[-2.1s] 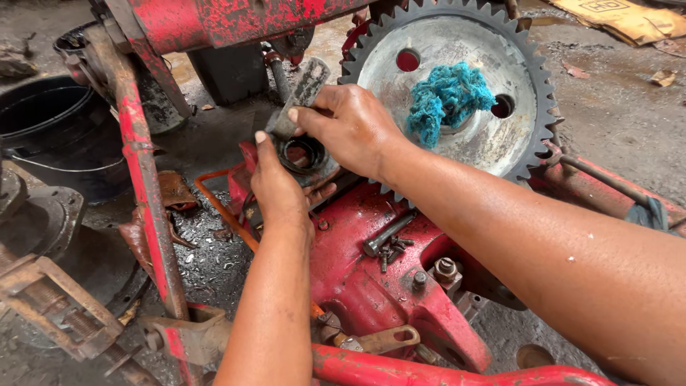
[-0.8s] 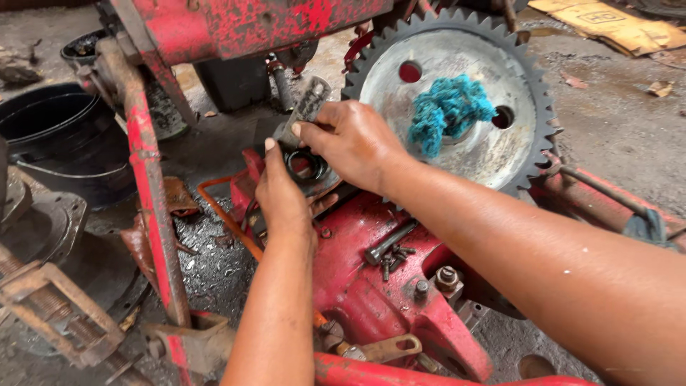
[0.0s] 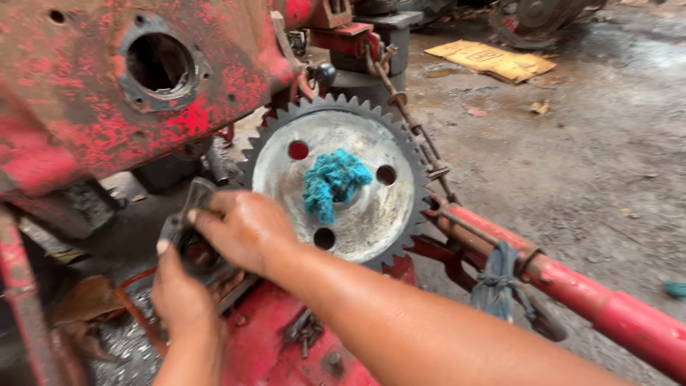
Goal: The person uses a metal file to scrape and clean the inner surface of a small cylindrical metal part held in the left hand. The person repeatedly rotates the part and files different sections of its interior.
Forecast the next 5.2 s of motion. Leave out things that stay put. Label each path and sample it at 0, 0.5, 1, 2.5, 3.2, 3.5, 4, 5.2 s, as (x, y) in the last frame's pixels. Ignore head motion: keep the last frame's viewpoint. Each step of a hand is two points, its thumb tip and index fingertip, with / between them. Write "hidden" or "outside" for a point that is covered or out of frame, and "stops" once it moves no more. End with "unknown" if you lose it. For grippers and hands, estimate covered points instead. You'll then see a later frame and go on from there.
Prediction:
flat metal file: (193, 206) (219, 161) (219, 175) (72, 224) (142, 221) (146, 204) (160, 178) (168, 217)
round flanged metal housing: (197, 252) (204, 202) (197, 204) (97, 286) (171, 285) (158, 257) (174, 233) (178, 264)
left hand: (161, 240)/(189, 234) (166, 194)/(189, 188) (165, 206)/(195, 195) (57, 281)/(82, 269) (129, 289)/(158, 279) (116, 251)/(147, 245) (140, 227)/(158, 225) (147, 261)/(165, 249)
right hand: (191, 213)/(208, 214) (210, 169)/(226, 174) (211, 192)/(229, 197) (63, 248)/(83, 253) (132, 231)/(146, 225) (140, 218)/(161, 216) (146, 191)/(157, 196) (157, 227)/(169, 226)

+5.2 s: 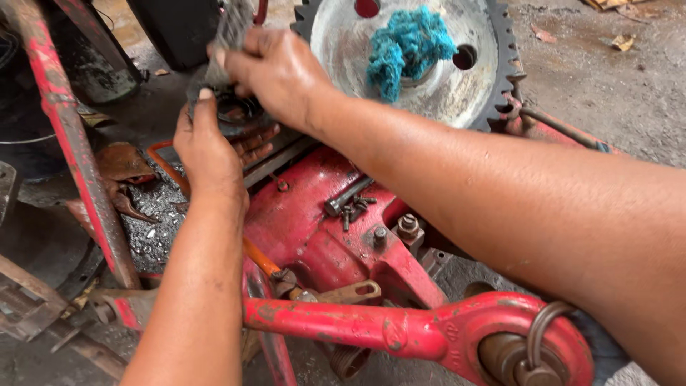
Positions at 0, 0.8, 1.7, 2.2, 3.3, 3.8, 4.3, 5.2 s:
flat metal file: (227, 43) (238, 49) (231, 48) (228, 40) (242, 29) (242, 51) (249, 56) (250, 50)
round flanged metal housing: (233, 107) (241, 111) (237, 111) (248, 108) (261, 114) (252, 110) stops
left hand: (202, 92)/(217, 89) (210, 100)/(226, 97) (210, 99)/(222, 93) (214, 76)/(231, 78) (215, 100)/(246, 103) (205, 94)/(239, 99) (181, 87)/(239, 92) (185, 77)/(235, 87)
right hand: (216, 50)/(226, 57) (229, 63)/(246, 78) (225, 65)/(244, 78) (230, 52)/(247, 56) (237, 48)/(261, 67) (237, 68)/(256, 76) (244, 73)/(264, 85) (244, 63)/(271, 76)

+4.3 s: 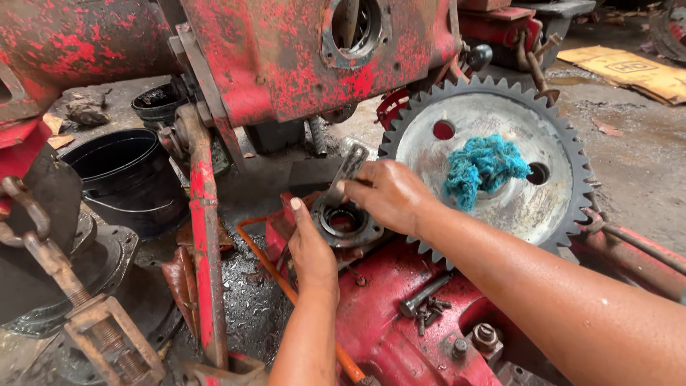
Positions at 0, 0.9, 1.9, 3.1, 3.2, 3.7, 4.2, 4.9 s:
flat metal file: (345, 177) (347, 173) (348, 165) (331, 175) (342, 167) (339, 167) (332, 175) (349, 169)
left hand: (293, 200)/(330, 200) (298, 194)/(327, 195) (282, 206)/(317, 204) (275, 204)/(310, 195) (276, 204)/(300, 201) (279, 204)/(320, 202) (281, 200)/(325, 203) (286, 201)/(336, 209)
right hand: (341, 191)/(353, 197) (343, 184)/(360, 191) (339, 181)/(351, 181) (334, 186)/(346, 187) (337, 181)/(352, 185) (337, 181)/(349, 181) (335, 187)/(343, 186) (338, 186)/(347, 187)

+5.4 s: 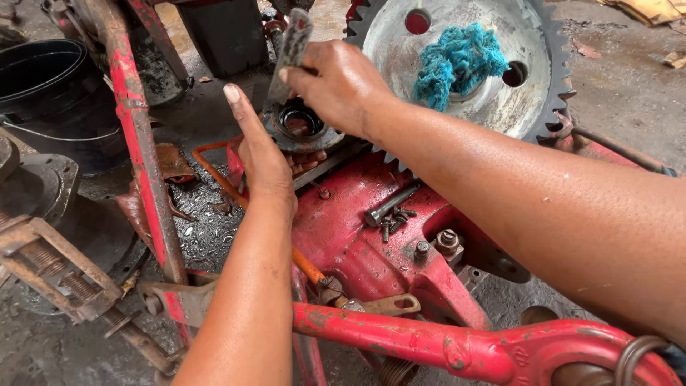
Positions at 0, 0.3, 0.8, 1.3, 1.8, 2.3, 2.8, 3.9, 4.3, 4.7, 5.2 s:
flat metal file: (288, 58) (286, 51) (289, 57) (313, 49) (304, 63) (284, 65) (290, 70) (299, 55) (297, 57) (278, 68) (284, 67)
left hand: (223, 88)/(286, 101) (228, 81)/(290, 95) (240, 84)/(280, 109) (228, 85)/(268, 102) (235, 93)/(252, 99) (231, 90)/(273, 109) (232, 87)/(284, 111) (233, 91)/(268, 121) (233, 88)/(278, 109) (230, 89)/(285, 103) (226, 83)/(279, 94)
right hand: (286, 72)/(305, 79) (284, 71)/(297, 71) (292, 76)/(308, 73) (296, 72)/(304, 75) (292, 74)/(312, 73) (285, 86)/(302, 95) (291, 93)/(302, 103) (296, 71)/(304, 78) (288, 80)/(296, 80) (284, 83)/(298, 82) (291, 82)/(303, 85)

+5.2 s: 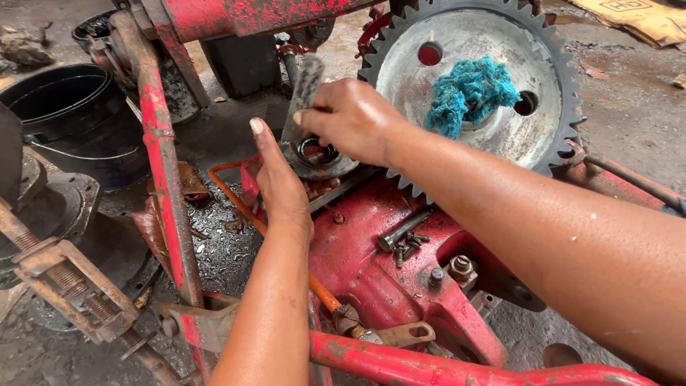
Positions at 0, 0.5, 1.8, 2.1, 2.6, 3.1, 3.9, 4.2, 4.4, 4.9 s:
flat metal file: (302, 101) (323, 89) (302, 107) (306, 101) (325, 86) (303, 100) (324, 97) (316, 94) (296, 97) (319, 92)
left hand: (249, 118)/(296, 124) (253, 123)/(290, 138) (254, 122)/(299, 132) (254, 118)/(288, 129) (256, 121)/(290, 135) (262, 125)/(304, 134) (244, 123)/(267, 122) (239, 130)/(262, 130) (246, 122)/(298, 133) (236, 122)/(266, 140)

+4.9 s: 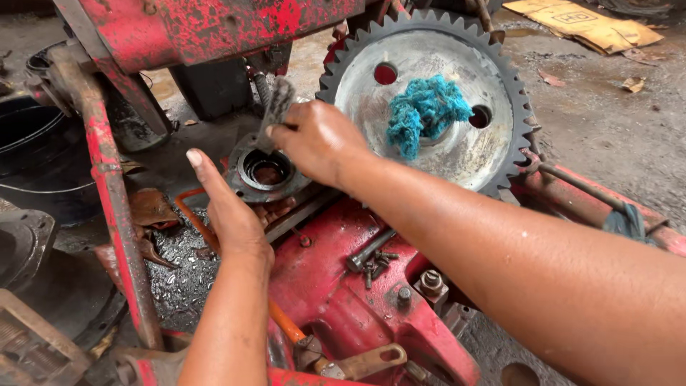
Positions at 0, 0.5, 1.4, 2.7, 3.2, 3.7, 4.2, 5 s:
flat metal file: (274, 115) (249, 129) (252, 124) (354, 59) (342, 60) (355, 68) (351, 66) (331, 66)
round flanged metal housing: (266, 168) (265, 183) (264, 174) (308, 93) (313, 115) (313, 119) (316, 118) (309, 119)
left hand: (185, 150)/(226, 163) (193, 160)/(240, 141) (197, 153)/(238, 142) (296, 82)/(298, 82) (300, 104)/(303, 96) (301, 106)/(298, 99) stops
right hand: (266, 133)/(281, 134) (253, 150)/(268, 144) (256, 144)/(264, 140) (337, 77)/(347, 83) (337, 65)/(329, 74) (334, 83)/(329, 83) (338, 81)/(332, 81) (320, 78)/(322, 73)

